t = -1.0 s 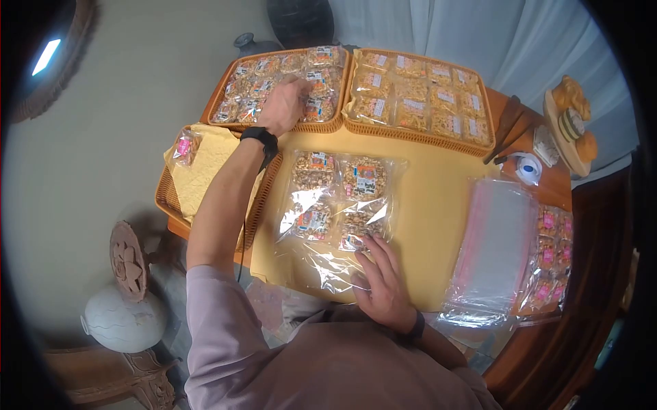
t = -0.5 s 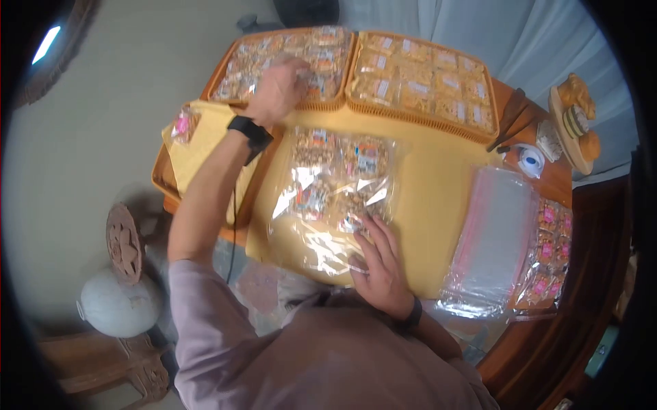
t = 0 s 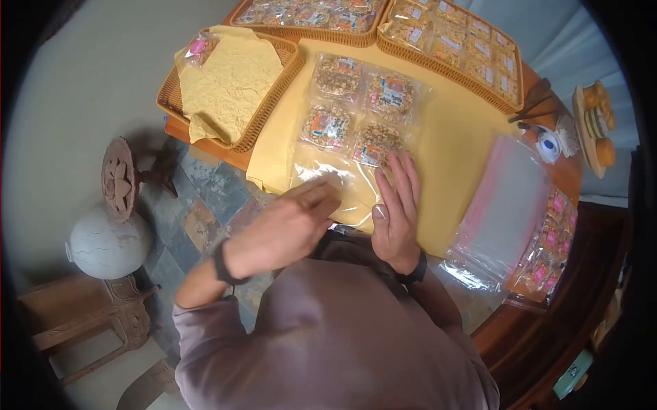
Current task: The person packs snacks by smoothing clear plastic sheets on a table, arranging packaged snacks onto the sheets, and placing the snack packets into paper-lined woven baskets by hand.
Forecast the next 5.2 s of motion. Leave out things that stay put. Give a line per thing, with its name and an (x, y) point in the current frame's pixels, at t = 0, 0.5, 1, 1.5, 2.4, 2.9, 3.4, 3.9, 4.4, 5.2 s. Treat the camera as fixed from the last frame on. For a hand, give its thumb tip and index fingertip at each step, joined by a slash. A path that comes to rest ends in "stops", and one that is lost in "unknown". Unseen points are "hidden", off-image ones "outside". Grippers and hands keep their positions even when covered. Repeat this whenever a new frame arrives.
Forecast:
nut snack packet with colorful label: (377, 143) (367, 195) (337, 221) (333, 41) outside hidden hidden hidden hidden hidden
nut snack packet with colorful label: (327, 127) (327, 127) (327, 127) (327, 127) (327, 127) (327, 127) (327, 127) (322, 188) (316, 54) hidden
left hand: (326, 225)/(338, 203) (361, 232)/(371, 193) (319, 250)/(342, 228) (303, 37)/(308, 24) outside outside (354, 221)/(352, 175) (349, 221)/(341, 175) (309, 69)/(311, 18) (329, 15)/outside
right hand: (373, 202)/(379, 167) (386, 202)/(409, 161) (379, 195)/(398, 156) (374, 192)/(396, 157) (374, 191)/(389, 158) (378, 193)/(391, 157) (383, 200)/(389, 163) (384, 199)/(393, 163) (381, 196)/(391, 161) (381, 192)/(395, 161)

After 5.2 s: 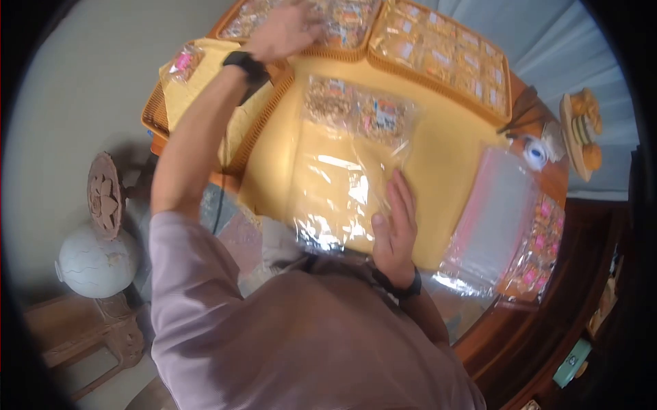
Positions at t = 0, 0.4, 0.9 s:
left hand: (321, 31)/(317, 10) (324, 305)/(342, 287) (385, 169)/(387, 126)
right hand: (376, 214)/(389, 182) (376, 221)/(384, 186) (373, 229)/(384, 187)

